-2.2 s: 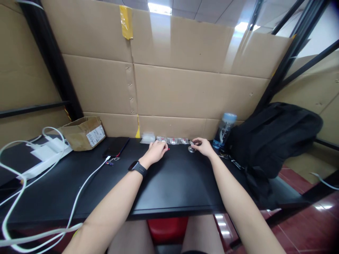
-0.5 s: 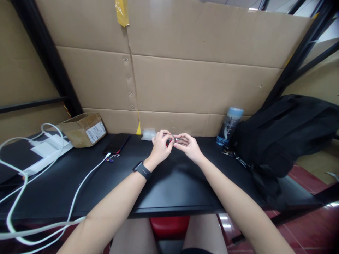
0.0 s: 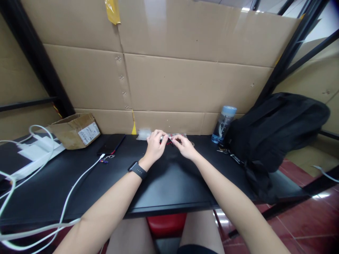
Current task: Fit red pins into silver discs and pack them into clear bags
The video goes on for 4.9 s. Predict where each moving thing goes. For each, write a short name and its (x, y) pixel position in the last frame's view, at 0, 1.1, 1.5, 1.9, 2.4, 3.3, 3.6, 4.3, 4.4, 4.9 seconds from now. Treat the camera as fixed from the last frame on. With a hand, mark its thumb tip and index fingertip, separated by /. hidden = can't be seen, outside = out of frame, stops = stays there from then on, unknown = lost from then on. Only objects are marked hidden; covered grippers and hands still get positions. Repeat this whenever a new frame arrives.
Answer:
silver disc: (170, 140) (175, 154) (175, 154) (175, 154) (175, 154) (175, 154) (175, 154) (173, 154) (173, 149) (172, 144)
red pin: (171, 140) (176, 152) (176, 152) (176, 152) (176, 152) (176, 152) (176, 152) (176, 151) (176, 147) (174, 144)
silver disc: hidden (190, 143) (190, 143) (182, 138) (171, 138) (172, 139) (171, 140) (168, 145) stops
red pin: hidden hidden hidden (165, 142) (168, 138) (172, 139) (170, 141) (165, 144) (165, 144) (168, 144)
left hand: (168, 136)/(169, 138) (160, 150)/(160, 149) (158, 151)/(158, 153) (165, 143)/(165, 143) (169, 139)/(170, 140) (171, 140)/(170, 140) (171, 140)/(171, 142) (165, 143)/(166, 146) (165, 143)/(166, 146) (169, 143)/(169, 145)
right hand: (172, 140)/(173, 143) (188, 146)/(187, 142) (189, 146)/(189, 143) (181, 143)/(183, 137) (171, 145)/(173, 136) (173, 139)/(173, 141) (173, 141)/(173, 143) (175, 151)/(176, 152) (174, 148)/(175, 149) (171, 142)/(175, 143)

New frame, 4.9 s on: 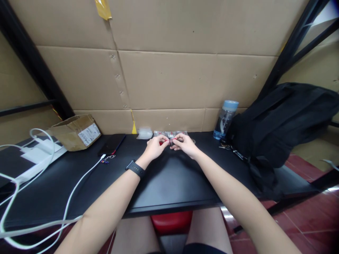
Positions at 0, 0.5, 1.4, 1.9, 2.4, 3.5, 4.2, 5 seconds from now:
silver disc: (172, 143) (171, 142) (182, 140) (182, 140) (182, 140) (187, 133) (186, 148) (184, 148)
silver disc: (170, 143) (170, 142) (181, 140) (181, 140) (181, 141) (186, 134) hidden hidden
red pin: (168, 143) (172, 142) (178, 141) (178, 142) (178, 142) (183, 135) hidden hidden
small clear bag: hidden hidden hidden hidden (143, 140) (182, 153) (177, 147) (176, 147)
left hand: (169, 142)/(169, 143) (167, 142)/(169, 142) (143, 142)/(146, 140) (146, 142)/(145, 139) (145, 140)/(145, 142) (178, 163)/(181, 158) (179, 168)/(181, 156) (176, 171)/(182, 159)
right hand: (171, 140)/(175, 141) (172, 144)/(171, 139) (180, 139)/(179, 134) (179, 140)/(179, 135) (179, 141)/(178, 135) (184, 135)/(184, 128) (185, 160)/(186, 154) (182, 158)/(185, 153)

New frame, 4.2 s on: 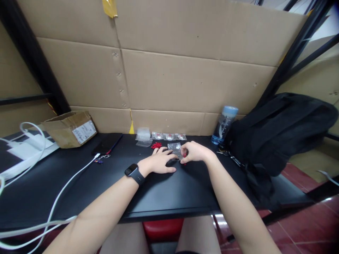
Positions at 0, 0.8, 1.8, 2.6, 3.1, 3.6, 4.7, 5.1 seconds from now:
silver disc: (184, 152) (182, 152) hidden hidden hidden hidden (171, 152) (172, 154)
left hand: (175, 171)/(178, 159) (172, 174)/(179, 162) (166, 155)/(167, 149) (168, 150)/(164, 156) (166, 149)/(163, 154) (167, 152)/(168, 151) (166, 150)/(167, 144) (166, 153)/(168, 145)
right hand: (182, 164)/(183, 157) (179, 161)/(182, 156) (179, 143)/(178, 145) (177, 150)/(181, 148) (179, 150)/(177, 141) (173, 156)/(172, 152) (175, 151)/(177, 152) (177, 153)/(178, 154)

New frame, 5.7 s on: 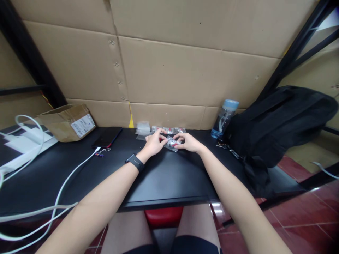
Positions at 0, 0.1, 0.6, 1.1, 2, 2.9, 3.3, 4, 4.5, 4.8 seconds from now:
silver disc: (173, 145) (171, 143) (174, 145) (199, 144) hidden hidden hidden hidden hidden hidden
small clear bag: (172, 145) (171, 144) (174, 146) (199, 145) (191, 131) stops
silver disc: hidden hidden hidden (188, 139) (188, 139) (189, 137) (190, 136) (189, 135) (175, 133) (170, 133)
left hand: (167, 140)/(166, 134) (166, 139)/(166, 134) (168, 144)/(167, 137) (171, 145)/(171, 141) (170, 147)/(171, 144) (158, 140)/(159, 138) (158, 138)/(158, 139) (154, 136)/(155, 139) (164, 135)/(165, 136) (168, 134)/(169, 134)
right hand: (174, 148)/(172, 140) (174, 145)/(173, 141) (177, 143)/(177, 144) (201, 143)/(199, 140) (193, 133)/(192, 133) (188, 141)/(188, 136) (187, 139)/(188, 133) (188, 138)/(186, 133) (175, 140)/(174, 130) (170, 140)/(171, 129)

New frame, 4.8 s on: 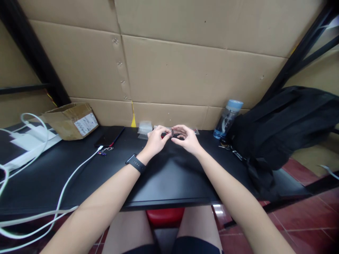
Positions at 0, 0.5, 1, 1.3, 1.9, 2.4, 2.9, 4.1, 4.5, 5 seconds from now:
silver disc: (173, 133) (172, 134) (175, 135) (175, 136) (177, 149) (180, 151) stops
red pin: (170, 133) (171, 134) (174, 137) (176, 140) (179, 148) (181, 149) stops
silver disc: hidden hidden hidden hidden hidden (191, 139) (191, 137) (172, 133) stops
left hand: (170, 134)/(171, 134) (171, 134)/(172, 134) (173, 136)/(174, 137) (173, 135)/(175, 133) (156, 139)/(157, 138) (158, 139)/(162, 140) (161, 138)/(162, 139) (168, 136)/(171, 133) (170, 133)/(171, 133) (171, 132)/(171, 132)
right hand: (172, 140)/(174, 129) (173, 141)/(176, 134) (174, 138)/(175, 141) (175, 139)/(176, 142) (180, 145)/(181, 146) (190, 141)/(189, 136) (190, 140)/(189, 133) (172, 140)/(173, 131) (173, 138)/(175, 130) (175, 132)/(174, 133)

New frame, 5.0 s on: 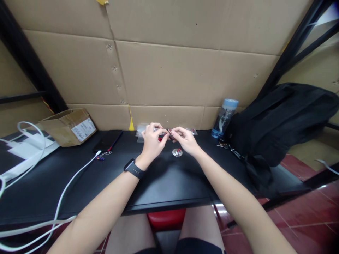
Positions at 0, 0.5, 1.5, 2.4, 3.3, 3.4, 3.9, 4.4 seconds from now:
silver disc: (177, 152) (177, 152) (171, 139) (174, 137) (181, 139) (182, 138) (189, 142) (184, 145)
red pin: (179, 150) (179, 150) (174, 138) hidden hidden hidden (190, 142) (186, 145)
silver disc: (170, 133) (171, 135) (169, 139) (172, 137) (179, 139) (181, 139) hidden hidden
red pin: (171, 134) (169, 136) (167, 139) (168, 139) (176, 141) (177, 140) hidden hidden
small clear bag: hidden hidden (142, 140) (145, 139) (175, 157) (182, 157) (178, 145) (174, 142)
left hand: (168, 134)/(168, 134) (171, 137)/(171, 138) (168, 139)/(168, 139) (140, 145)/(142, 142) (171, 173)/(171, 174) (175, 172)/(179, 168) (180, 160)/(179, 152) (177, 159)/(179, 154)
right hand: (171, 134)/(171, 134) (172, 136)/(172, 139) (170, 139)/(173, 139) (171, 143)/(171, 133) (180, 145)/(175, 136) (182, 144)/(178, 136) (187, 149)/(182, 140) (184, 154)/(181, 146)

